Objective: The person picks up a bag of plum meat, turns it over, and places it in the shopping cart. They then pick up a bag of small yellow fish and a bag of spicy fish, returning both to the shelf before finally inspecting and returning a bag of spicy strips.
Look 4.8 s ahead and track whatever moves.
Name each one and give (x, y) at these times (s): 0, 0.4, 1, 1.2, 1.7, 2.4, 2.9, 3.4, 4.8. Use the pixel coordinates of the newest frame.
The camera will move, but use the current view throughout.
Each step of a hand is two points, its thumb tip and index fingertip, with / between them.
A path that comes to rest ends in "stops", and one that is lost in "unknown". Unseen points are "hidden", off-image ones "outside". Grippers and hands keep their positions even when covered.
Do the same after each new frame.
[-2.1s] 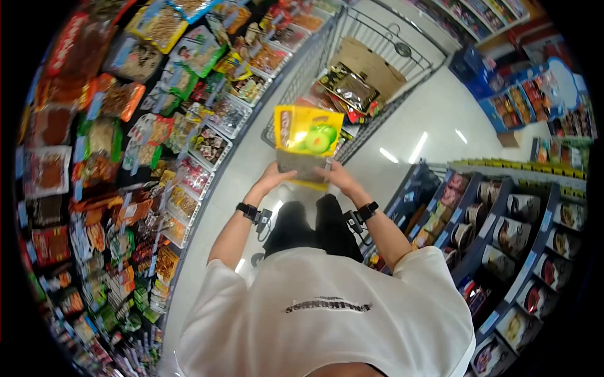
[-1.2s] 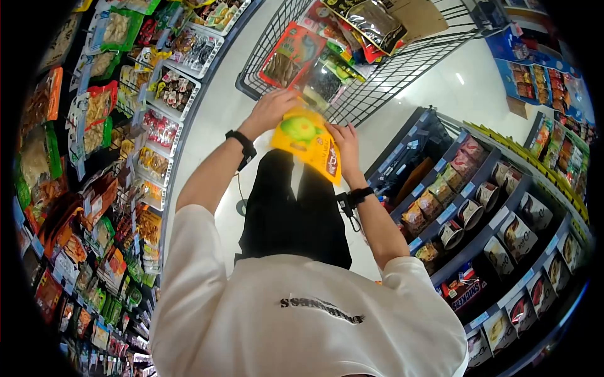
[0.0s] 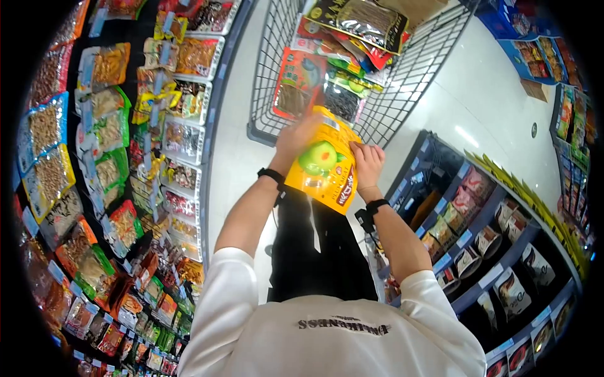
yellow plum meat bag: (324, 160) (335, 100) (361, 18) outside outside outside hidden hidden hidden
wire shopping cart: (349, 66) outside outside outside outside outside hidden hidden hidden
left hand: (315, 134)/(322, 118) (325, 76)/(333, 60) (347, 3)/outside outside outside outside unknown
right hand: (355, 153)/(353, 144) (366, 98)/(364, 88) (392, 22)/(390, 13) (401, 2)/outside outside outside outside unknown

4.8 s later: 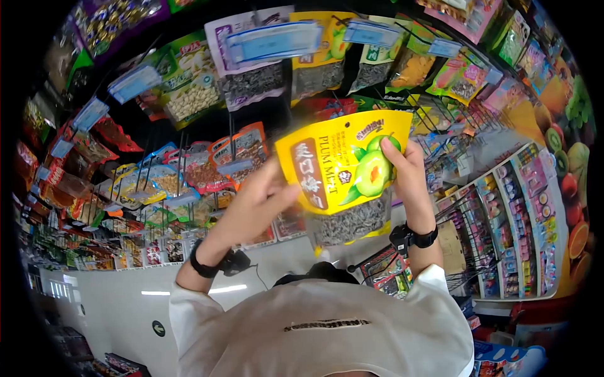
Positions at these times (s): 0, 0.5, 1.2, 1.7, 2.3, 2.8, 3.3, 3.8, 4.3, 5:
yellow plum meat bag: (346, 177) (391, 148) (377, 96) (367, 76) (354, 77) (351, 74) (350, 70) (335, 54) (327, 62) (328, 75)
left hand: (299, 186)/(303, 164) (370, 117)/(364, 109) (376, 59)/(361, 49) (355, 40)/(344, 27) (343, 44)/(329, 32) (347, 45)/(333, 34) (334, 49)/(322, 26) (327, 49)/(301, 32) (315, 79)/(305, 69) (354, 269)/(355, 264)
right hand: (384, 140)/(373, 138) (422, 114)/(412, 113) (402, 62)/(390, 58) (393, 46)/(378, 46) (380, 45)/(369, 43) (381, 45)/(370, 42) (370, 37)/(363, 36) (356, 58)/(363, 33) (372, 102)/(374, 87) (390, 284)/(389, 280)

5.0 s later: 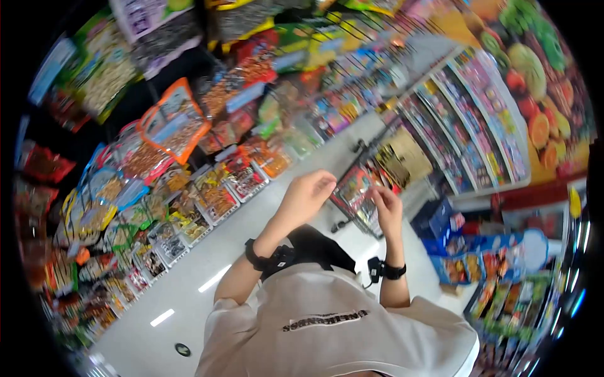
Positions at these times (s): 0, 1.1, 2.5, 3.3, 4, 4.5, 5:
orange small yellow fish bag: (355, 184) (355, 184) (360, 184) (443, 173) (428, 223) (399, 257) (331, 322)
left hand: (334, 185)/(333, 180) (405, 224)/(402, 222) (358, 202)/(354, 202) (431, 203)/(430, 201) (433, 266)/(422, 249) (407, 292)/(396, 279) (338, 354)/(324, 342)
right hand: (374, 192)/(370, 189) (438, 220)/(435, 218) (389, 219)/(385, 219) (433, 186)/(432, 185) (433, 239)/(427, 224) (413, 264)/(404, 250) (353, 335)/(347, 318)

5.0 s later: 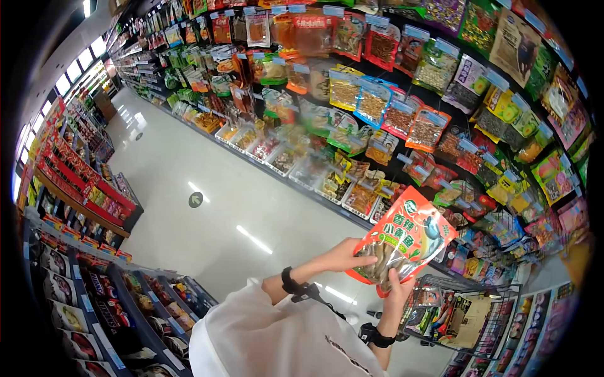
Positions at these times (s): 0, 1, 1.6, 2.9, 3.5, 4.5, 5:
orange small yellow fish bag: (401, 241) (358, 256) (358, 269) (345, 149) (343, 69) (339, 40) (340, 43)
left hand: (374, 260)/(380, 245) (350, 261)/(354, 251) (350, 250)/(352, 251) (328, 123)/(331, 127) (333, 39)/(336, 39) (332, 16)/(331, 7) (332, 17)/(332, 8)
right hand: (392, 270)/(402, 259) (368, 261)/(375, 251) (379, 260)/(379, 253) (365, 129)/(361, 129) (359, 42)/(357, 43) (346, 18)/(348, 17) (348, 20)/(349, 20)

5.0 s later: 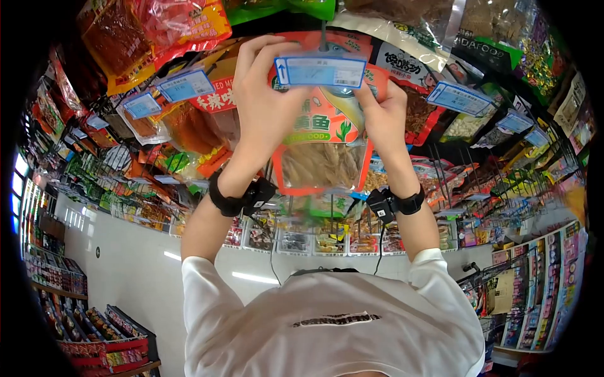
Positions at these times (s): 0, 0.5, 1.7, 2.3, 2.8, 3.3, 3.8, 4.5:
orange small yellow fish bag: (326, 130) (327, 98) (324, 95) (324, 95) (324, 95) (324, 95) hidden hidden
left hand: (301, 79)/(296, 48) (334, 106)/(325, 56) (362, 285)/(362, 279) (394, 365)/(396, 364) (425, 337)/(424, 338) (425, 327)/(424, 331) (424, 316)/(422, 318) (469, 309)/(466, 310)
right hand: (354, 80)/(347, 70) (348, 78)/(379, 42) (344, 284)/(345, 276) outside outside outside/(423, 374) (437, 367)/(436, 363) (468, 351)/(468, 347)

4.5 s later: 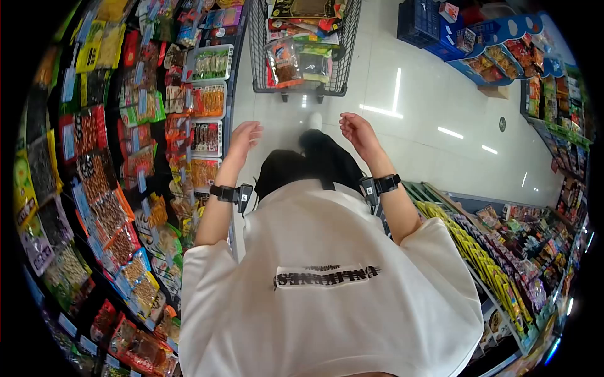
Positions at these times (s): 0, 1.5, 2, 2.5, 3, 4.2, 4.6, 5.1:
clear spicy fish bag with orange label: (283, 62) (283, 59) (303, 33) (333, 49) (199, 213) (215, 350) (211, 343) (211, 353)
left hand: (253, 124)/(258, 123) (281, 77)/(277, 81) (285, 47)/(289, 53) (313, 81)/(310, 67) (206, 253)/(179, 245) (229, 346)/(223, 345) (229, 337)/(222, 327) (232, 358)/(217, 348)
right hand: (349, 117)/(341, 116) (294, 68)/(299, 71) (324, 43)/(325, 50) (365, 77)/(355, 74) (230, 224)/(223, 207) (245, 356)/(239, 358) (246, 356)/(240, 357) (244, 355)/(225, 358)

